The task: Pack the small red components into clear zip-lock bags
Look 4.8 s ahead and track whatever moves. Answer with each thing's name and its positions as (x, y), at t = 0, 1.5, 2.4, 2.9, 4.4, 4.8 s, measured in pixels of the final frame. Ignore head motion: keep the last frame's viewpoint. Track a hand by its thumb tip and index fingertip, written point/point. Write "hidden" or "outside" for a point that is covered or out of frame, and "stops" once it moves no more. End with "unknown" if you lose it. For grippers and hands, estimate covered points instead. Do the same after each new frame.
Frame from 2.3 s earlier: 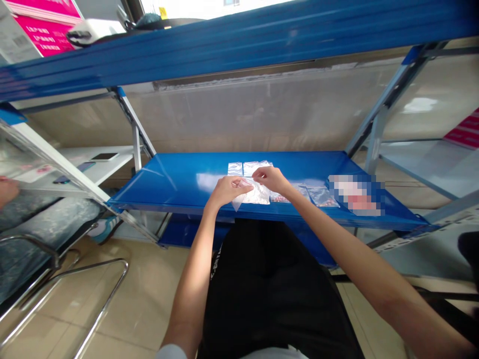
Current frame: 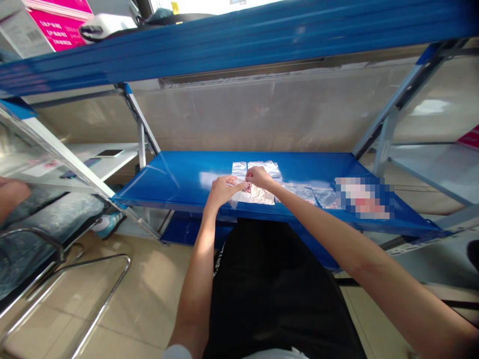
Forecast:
left hand: (247, 184)/(240, 183) (255, 188)/(251, 184) (250, 186)/(243, 181) (251, 187)/(246, 185) (245, 183)/(240, 180) (245, 183)/(239, 180)

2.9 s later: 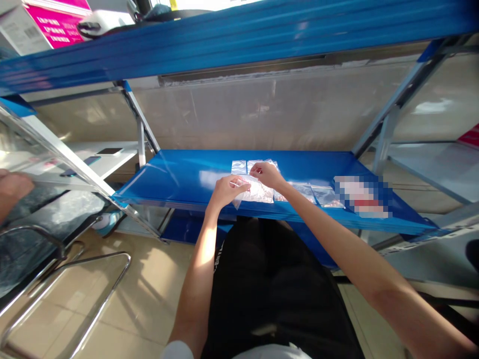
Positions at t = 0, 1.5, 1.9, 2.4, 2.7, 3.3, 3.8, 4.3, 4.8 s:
right hand: (252, 173)/(251, 176) (253, 180)/(250, 181) (253, 182)/(250, 184) (245, 175)/(250, 179) (242, 170)/(244, 178) (248, 181)/(249, 184) (247, 182)/(249, 186) (247, 174)/(249, 178) (247, 178)/(255, 190)

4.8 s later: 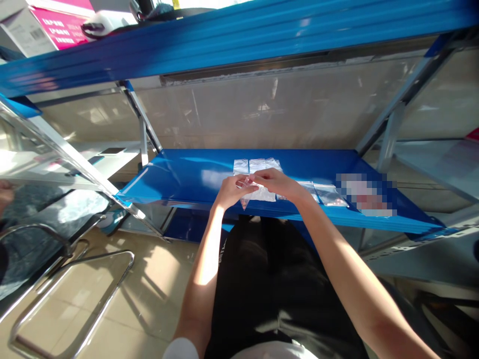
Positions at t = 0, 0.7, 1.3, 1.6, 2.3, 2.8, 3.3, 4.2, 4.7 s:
small clear zip-lock bag: (245, 192) (266, 202) (277, 201) (278, 201) (285, 203) (287, 205) (289, 206) (310, 184) (312, 188)
left hand: (259, 187)/(255, 182) (268, 188)/(266, 188) (273, 189)/(272, 192) (271, 192)/(269, 194) (280, 194)/(277, 196) (284, 194)/(282, 197) (286, 195)/(285, 197) (301, 189)/(301, 179) (304, 187)/(307, 186)
right hand: (249, 177)/(257, 189) (270, 194)/(274, 194) (286, 192)/(288, 194) (286, 193)/(288, 196) (286, 194)/(290, 196) (285, 195)/(286, 198) (289, 195)/(288, 198) (309, 188)/(315, 174) (313, 187)/(314, 177)

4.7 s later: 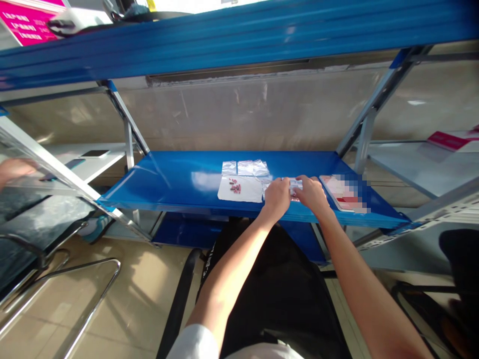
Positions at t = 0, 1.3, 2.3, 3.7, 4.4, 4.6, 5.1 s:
small clear zip-lock bag: (257, 169) (262, 167) (258, 192) (244, 185) (227, 178) (224, 182) (220, 188)
left hand: (288, 188)/(290, 187) (258, 172)/(258, 171) (250, 194)/(253, 181) (252, 190)/(244, 172) (234, 179)/(228, 171) (231, 183)/(222, 171) (228, 187)/(222, 178)
right hand: (296, 188)/(297, 178) (269, 169)/(272, 169) (265, 184)/(269, 179) (245, 181)/(250, 188) (235, 173)/(236, 175) (241, 185)/(239, 186) (233, 187)/(232, 188)

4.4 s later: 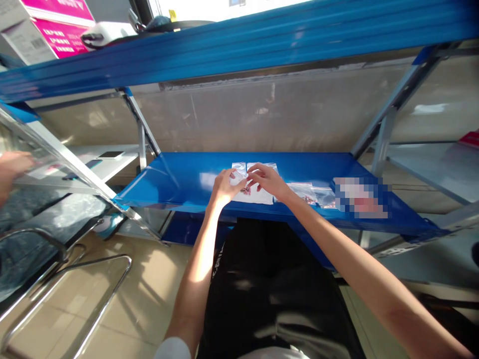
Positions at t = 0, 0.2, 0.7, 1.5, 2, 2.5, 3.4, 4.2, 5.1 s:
small clear zip-lock bag: (238, 179) (235, 183) (231, 189) (233, 193) stops
left hand: (245, 180)/(238, 172) (241, 184)/(232, 172) (239, 188)/(232, 179) (244, 193)/(237, 182) (249, 193)/(244, 185) (246, 189)/(239, 180) (249, 191)/(244, 184) (245, 189)/(239, 181) (247, 190)/(240, 182)
right hand: (246, 174)/(247, 176) (251, 186)/(249, 187) (243, 188)/(241, 189) (242, 177)/(244, 179) (239, 178)/(241, 185) (249, 191)/(249, 195) (241, 181)/(243, 188) (247, 192)/(247, 196) (248, 182)/(246, 185)

